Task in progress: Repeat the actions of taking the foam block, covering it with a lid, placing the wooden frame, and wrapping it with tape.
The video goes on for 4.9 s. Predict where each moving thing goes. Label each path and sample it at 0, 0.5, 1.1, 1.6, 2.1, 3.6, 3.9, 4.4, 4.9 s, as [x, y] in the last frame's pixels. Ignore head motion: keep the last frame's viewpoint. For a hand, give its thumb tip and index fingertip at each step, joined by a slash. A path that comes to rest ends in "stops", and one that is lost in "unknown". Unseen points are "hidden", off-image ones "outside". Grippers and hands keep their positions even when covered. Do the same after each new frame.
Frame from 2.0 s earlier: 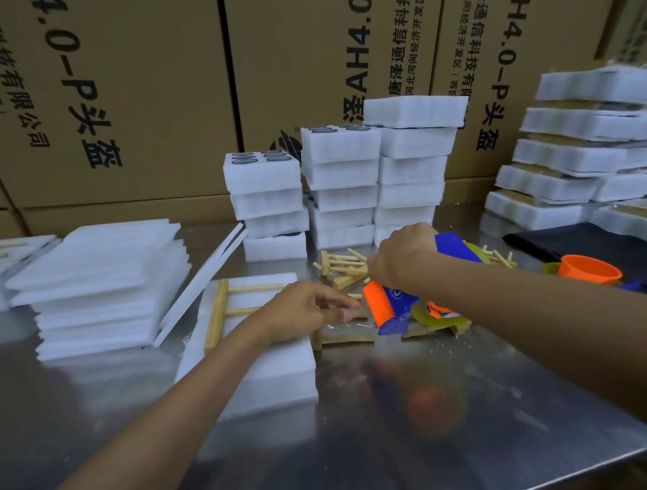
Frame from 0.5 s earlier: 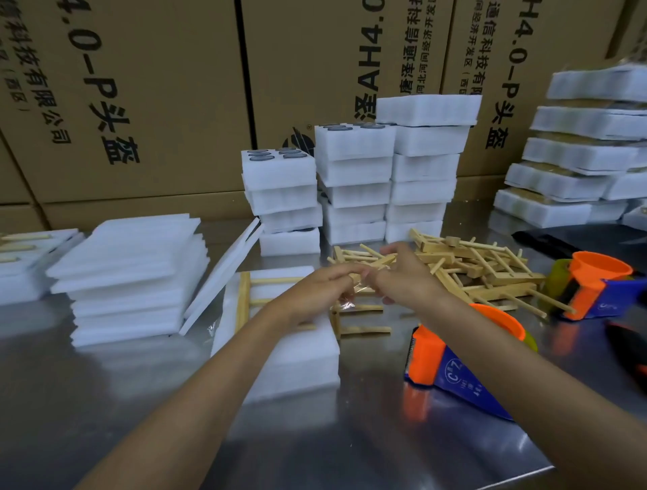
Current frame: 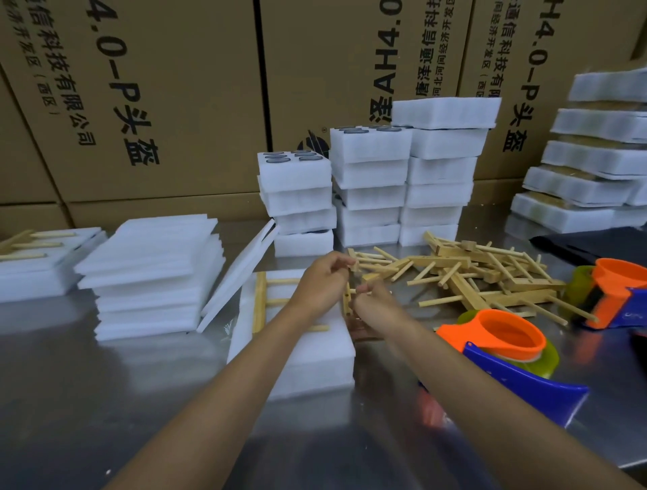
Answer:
foam block with lid and taped wooden frame: [293, 331] [293, 331] [283, 328] [299, 295] [174, 224] [10, 34] outside [30, 232] [23, 231]
thin white foam lid: [241, 275] [241, 275] [241, 275] [241, 275] hidden [116, 266] [302, 251] [324, 257] [324, 257]
wooden frame with three pegs: [351, 300] [379, 299] stops
left hand: [339, 270]/[358, 261] [287, 250]/[301, 244] [242, 313]/[263, 311] [239, 292]/[261, 278] [163, 256]/[171, 232] outside outside [12, 218]/outside [109, 188]/[80, 167]
right hand: [357, 304]/[354, 293] [355, 316]/[369, 303] [333, 319]/[329, 320] [334, 264]/[343, 267] [222, 217]/[253, 215] [173, 231]/[161, 240] [306, 286]/[304, 283] [290, 291]/[293, 284] [286, 293]/[286, 291]

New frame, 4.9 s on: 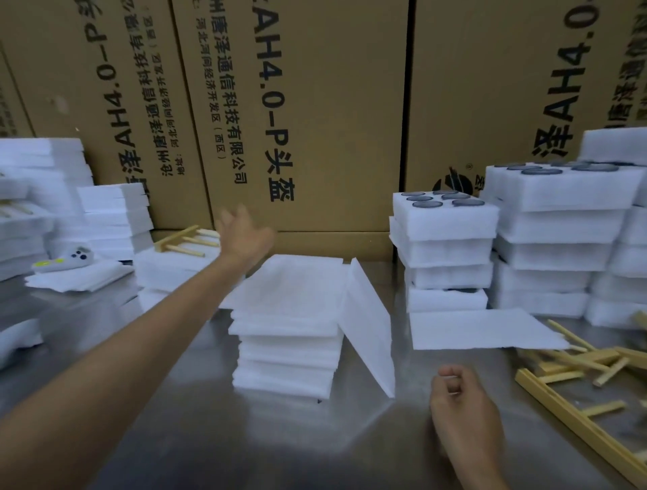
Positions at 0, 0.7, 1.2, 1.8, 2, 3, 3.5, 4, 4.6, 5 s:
white foam block with six cups: [445, 215] [449, 209] [480, 271] outside [474, 485] outside outside outside outside outside
thin white foam lid: [483, 329] [483, 329] [483, 329] [483, 329] [483, 329] [459, 383] [460, 424] [470, 454] stops
wooden frame with three pegs: [588, 419] [588, 419] [588, 419] [588, 419] [588, 419] [588, 419] [588, 419] [588, 419] [602, 385] [596, 284]
left hand: [263, 230]/[242, 208] [435, 231]/[425, 206] [446, 339]/[444, 299] outside [412, 433]/[411, 415] [417, 369]/[438, 366] [428, 452]/[428, 394] [401, 427]/[424, 418] [335, 363]/[352, 365] [327, 351]/[344, 355]
right hand: [439, 378]/[439, 374] [451, 373]/[445, 368] [495, 381]/[470, 378] [522, 467]/[510, 429] [525, 480]/[534, 440] [530, 474]/[524, 435] outside/[540, 435] [588, 389]/[582, 388] [572, 373]/[598, 387] [574, 255]/[587, 279]

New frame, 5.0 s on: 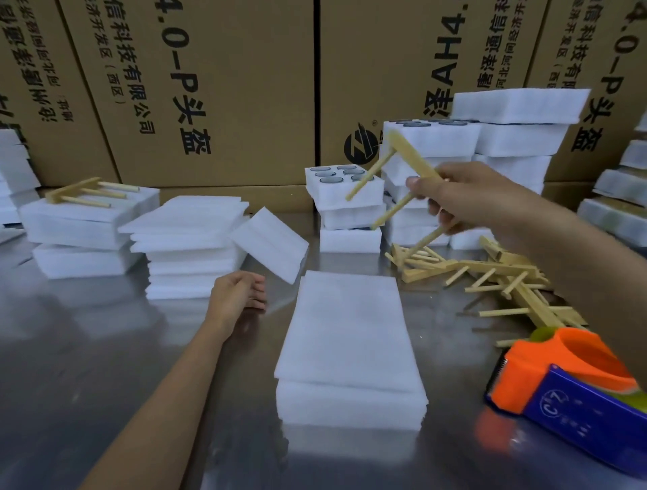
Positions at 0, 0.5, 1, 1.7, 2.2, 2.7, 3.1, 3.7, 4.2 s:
orange and blue tape dispenser: [571, 394] [571, 394] [571, 394] [587, 403] [510, 348] [486, 307] [459, 288] [493, 296] [486, 333]
white foam block with six cups: [350, 395] [350, 395] [354, 400] [351, 418] [354, 421] stops
thin white foam lid: [349, 329] [349, 329] [351, 338] [355, 356] [361, 380] stops
wooden frame with three pegs: [409, 192] [361, 317] [364, 327] [371, 351] stops
left hand: [246, 284]/[262, 286] [289, 280]/[304, 281] [312, 309]/[323, 298] [298, 311]/[325, 317] [278, 296]/[287, 274] [379, 284]/[413, 270] [355, 278]/[385, 273] [224, 292]/[231, 292] [278, 360]/[284, 328]
right hand: [406, 177]/[417, 196] [368, 289]/[398, 323] [375, 298]/[374, 310] [605, 340]/[602, 377] [553, 290]/[543, 347] [535, 219]/[524, 291] [439, 206]/[469, 256] [435, 230]/[464, 244] [424, 269]/[455, 285]

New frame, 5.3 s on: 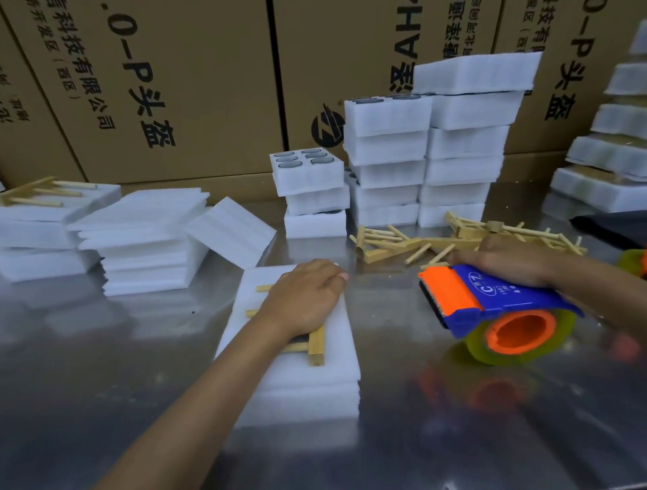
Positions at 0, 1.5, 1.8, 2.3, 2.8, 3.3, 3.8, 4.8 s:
orange and blue tape dispenser: [500, 311] [497, 355] [497, 365] [477, 352] stops
white foam block with six cups: [298, 396] [286, 407] [286, 407] [286, 407] [235, 373] [145, 322] outside [10, 325]
thin white foam lid: [298, 343] [273, 332] [273, 332] [273, 332] [241, 295] [159, 270] outside [4, 298]
wooden frame with three pegs: [308, 328] [282, 321] [282, 321] [282, 321] [251, 287] [155, 263] outside [2, 289]
left hand: [343, 270]/[350, 272] [385, 290]/[399, 303] [363, 328]/[360, 296] [249, 280]/[232, 263] [191, 291]/[195, 253] [92, 303]/[95, 278] outside [104, 219]/[25, 220]
right hand: [440, 248]/[458, 276] [490, 304]/[520, 335] [502, 337]/[541, 360] [346, 309]/[344, 311] [287, 301]/[291, 274] [182, 288]/[202, 275] [243, 312]/[227, 306] [228, 315]/[210, 314]

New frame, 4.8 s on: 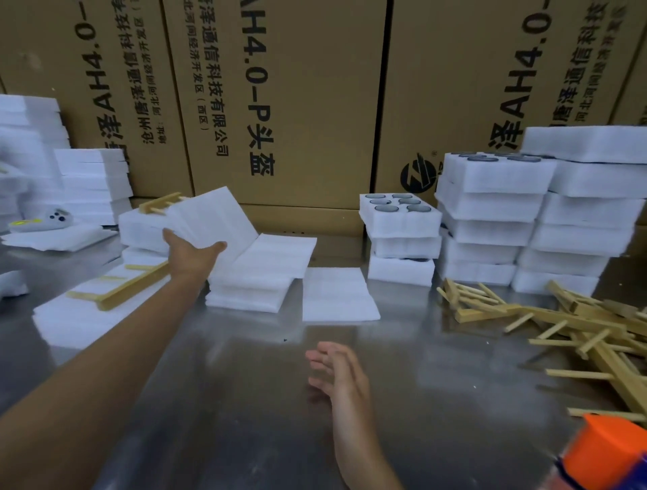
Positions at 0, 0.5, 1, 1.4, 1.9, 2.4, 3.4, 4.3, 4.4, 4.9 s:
white foam block with six cups: [399, 215] [399, 215] [399, 215] [402, 216] [387, 270] [386, 358] [386, 354] [386, 390] [391, 393] [398, 406]
thin white foam lid: hidden hidden [248, 227] [248, 227] [248, 227] [248, 227] [287, 186] [401, 334] [402, 336] [407, 344]
stack of thin white foam sheets: [248, 258] [265, 258] [254, 258] stops
left hand: [224, 239]/[165, 230] [248, 262]/[253, 237] [354, 229]/[358, 208] [392, 227]/[382, 210] [367, 309]/[374, 286] [308, 306]/[295, 289] [290, 252]/[304, 216] [358, 325]/[372, 320] [356, 329]/[370, 323] [372, 338]/[356, 307]
right hand: [330, 353]/[314, 350] [356, 324]/[359, 311] [333, 319]/[337, 293] [356, 301]/[364, 289] [438, 308]/[426, 299] [424, 351]/[419, 327] [420, 340]/[425, 319] [441, 334]/[424, 318] [439, 346]/[425, 313] [468, 288]/[476, 278]

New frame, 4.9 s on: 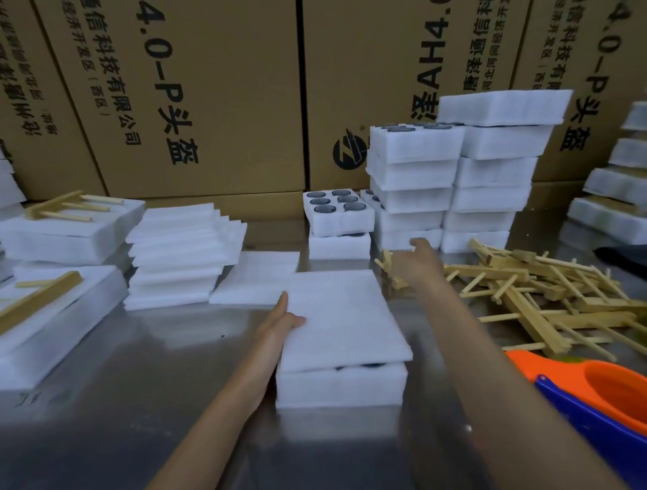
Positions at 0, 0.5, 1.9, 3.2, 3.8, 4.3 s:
orange and blue tape dispenser: [591, 404] [591, 404] [591, 404] [551, 399] [505, 332] [472, 314]
white foam block with six cups: [342, 379] [341, 381] [342, 391] [337, 400] [365, 441] [365, 441]
thin white foam lid: [342, 318] [338, 322] [340, 338] [340, 368] stops
wooden frame with three pegs: [414, 278] [414, 281] [324, 321] [317, 339] stops
left hand: [308, 318]/[293, 290] [300, 322]/[295, 292] [314, 317]/[305, 293] [272, 312]/[280, 307] [421, 323]/[454, 302] [365, 288]/[384, 288]
right hand: [397, 256]/[405, 245] [414, 275]/[413, 271] [383, 334]/[369, 325] [602, 364]/[599, 393] [600, 266]/[548, 321] [527, 247]/[511, 303]

